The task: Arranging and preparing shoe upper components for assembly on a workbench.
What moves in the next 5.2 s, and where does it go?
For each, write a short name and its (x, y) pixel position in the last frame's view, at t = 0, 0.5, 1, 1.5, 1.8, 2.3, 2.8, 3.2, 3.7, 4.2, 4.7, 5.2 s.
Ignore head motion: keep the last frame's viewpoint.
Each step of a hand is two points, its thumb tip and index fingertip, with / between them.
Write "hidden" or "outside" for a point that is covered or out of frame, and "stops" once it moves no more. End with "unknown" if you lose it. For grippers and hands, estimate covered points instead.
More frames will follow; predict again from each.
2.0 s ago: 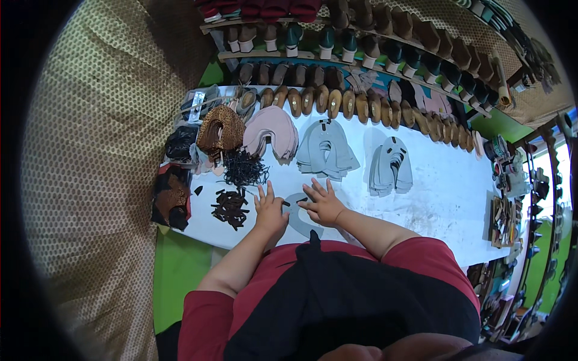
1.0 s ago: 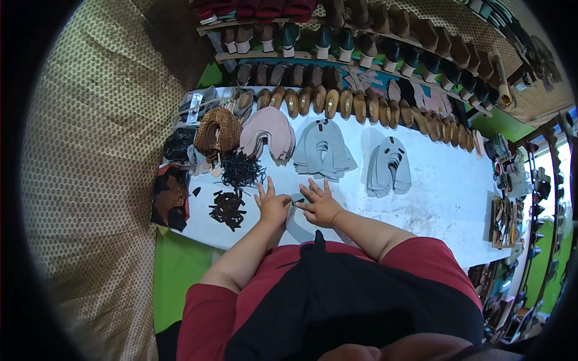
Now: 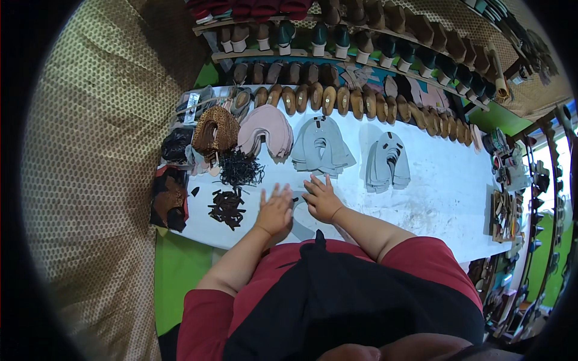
grey U-shaped shoe upper: (299, 215) (282, 210) (282, 210) (282, 210) (282, 210) (282, 210) (282, 210) (282, 210) (294, 204) (290, 204) (295, 207) (298, 207)
small dark strip: hidden hidden hidden (252, 208) (271, 208) (298, 207) (297, 209) (291, 210) (291, 214) (289, 211) (289, 221) (291, 221)
left hand: (286, 209)/(284, 190) (283, 223)/(284, 200) (236, 227)/(226, 203) (238, 226)/(230, 203) unknown
right hand: (310, 204)/(304, 196) (311, 204)/(306, 194) (262, 211)/(261, 205) (254, 210)/(256, 208) (275, 213)/(276, 211) (300, 211)/(301, 211) (296, 212)/(300, 209) (291, 225)/(293, 213) (294, 223)/(296, 215) (291, 224)/(292, 213) (294, 225)/(297, 212) (298, 224)/(297, 219)

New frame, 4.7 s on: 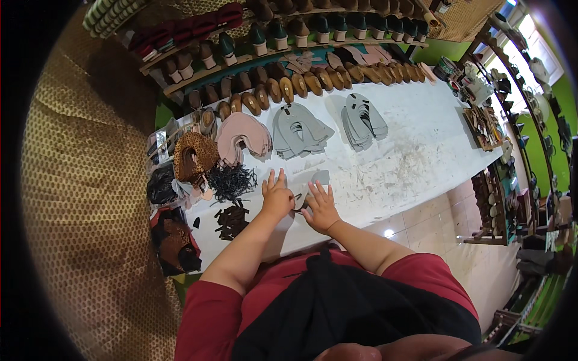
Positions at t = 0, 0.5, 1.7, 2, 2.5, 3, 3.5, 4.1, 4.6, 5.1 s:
small dark strip: (298, 211) (299, 211) (294, 201) (294, 200) (294, 200) (294, 200) hidden hidden hidden hidden
left hand: (291, 201)/(291, 199) (291, 199)/(290, 196) (285, 196)/(288, 192) (284, 195)/(287, 194) (300, 207)/(299, 183) (266, 218)/(254, 196) (230, 246)/(210, 229) (233, 244)/(218, 226) stops
right hand: (304, 212)/(302, 199) (307, 211)/(304, 206) (304, 211)/(305, 193) (305, 210)/(305, 188) (305, 207)/(307, 187) (302, 207)/(304, 185) (287, 207)/(293, 180) (279, 194)/(289, 167) (275, 193)/(283, 167) (275, 195)/(283, 169)

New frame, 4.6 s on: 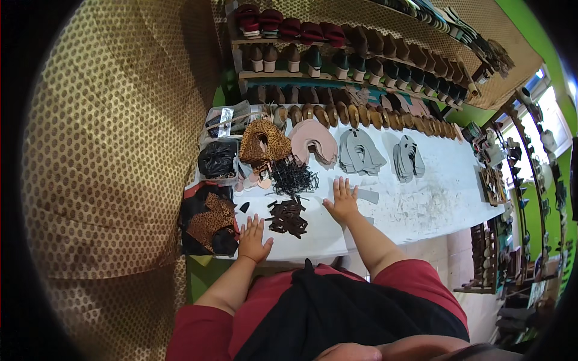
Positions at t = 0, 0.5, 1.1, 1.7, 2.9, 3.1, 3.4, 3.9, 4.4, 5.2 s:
grey U-shaped shoe upper: (363, 196) (363, 196) (363, 196) (349, 198) (432, 179) (428, 169) (410, 143) stops
grey U-shaped shoe upper: (357, 138) (357, 138) (357, 138) (357, 138) (357, 138) (357, 138) (357, 138) (357, 138) (354, 137) (414, 178)
left hand: (271, 241)/(262, 219) (270, 241)/(260, 220) (265, 243)/(258, 224) (265, 243)/(258, 224) (338, 206)/(321, 185) (346, 213)/(323, 189) (346, 218)/(324, 193) (344, 220)/(326, 196) (345, 219)/(327, 196) (348, 216)/(328, 190)

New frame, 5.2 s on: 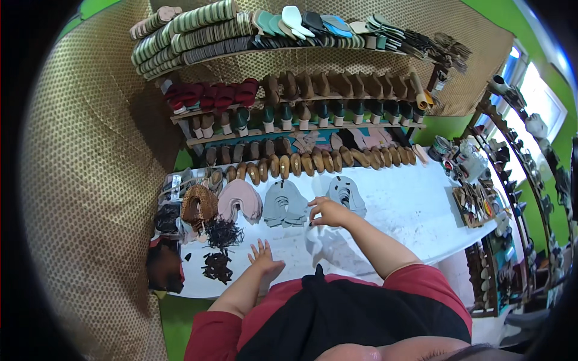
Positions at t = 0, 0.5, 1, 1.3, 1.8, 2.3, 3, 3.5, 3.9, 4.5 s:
grey U-shaped shoe upper: (313, 230) (271, 254) stops
small dark strip: hidden hidden hidden hidden hidden hidden hidden (210, 268) (248, 256) (288, 248)
left hand: (284, 263)/(265, 240) (243, 260)/(233, 241) (207, 277)/(198, 262) (212, 277)/(205, 262) (210, 276)/(206, 262) stops
right hand: (315, 225)/(312, 221) (273, 243)/(268, 235) unknown

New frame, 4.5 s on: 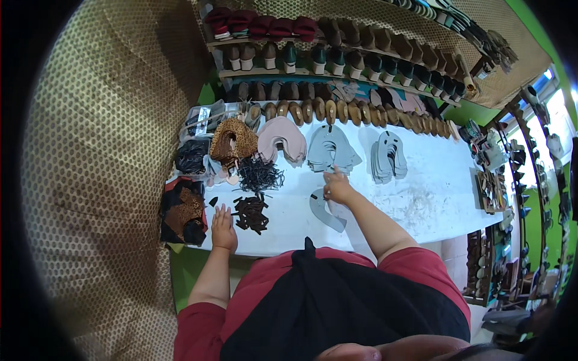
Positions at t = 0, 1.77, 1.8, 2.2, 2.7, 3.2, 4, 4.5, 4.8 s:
grey U-shaped shoe upper: (318, 202) (330, 209) (330, 209) (328, 210) (323, 208) (323, 200) stops
left hand: (230, 224)/(230, 206) (320, 203)/(319, 201) (319, 203)/(319, 201) (319, 201)/(319, 199) (313, 202)/(312, 204) (322, 211)/(320, 192) (257, 224)/(245, 201) (240, 227)/(228, 207) unknown
right hand: (328, 198)/(327, 193) (332, 209)/(324, 200) (332, 210)/(324, 201) (334, 210)/(328, 202) (333, 208)/(329, 202) (334, 206)/(331, 190) (326, 195)/(328, 185) (264, 201)/(262, 197) (263, 203)/(260, 201)

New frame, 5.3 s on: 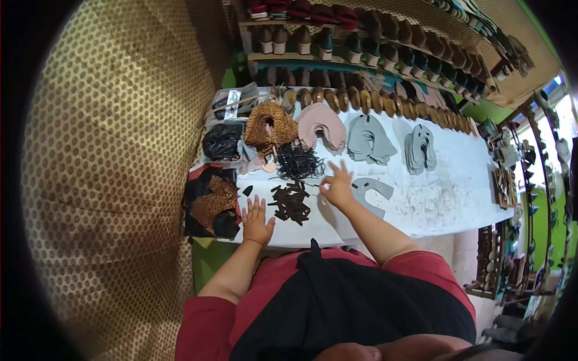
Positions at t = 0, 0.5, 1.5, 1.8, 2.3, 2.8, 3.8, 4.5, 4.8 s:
small dark strip: (320, 186) (356, 197) (358, 199) (356, 198) (355, 200) (355, 205) (354, 212) (356, 214) (357, 200)
left hand: (273, 219)/(263, 199) (275, 217)/(269, 197) (350, 197)/(344, 191) (349, 198)/(342, 196) (351, 200)/(351, 199) (352, 200)/(354, 196) (352, 197)/(352, 195) (354, 209)/(358, 202) (351, 189)/(347, 190)
right hand: (324, 189)/(325, 187) (361, 200)/(361, 201) (357, 215)/(359, 199) (357, 216)/(357, 200) (356, 215)/(357, 201) (357, 215)/(359, 205) (360, 214)/(362, 200) (358, 216)/(366, 194) (359, 212)/(368, 193)

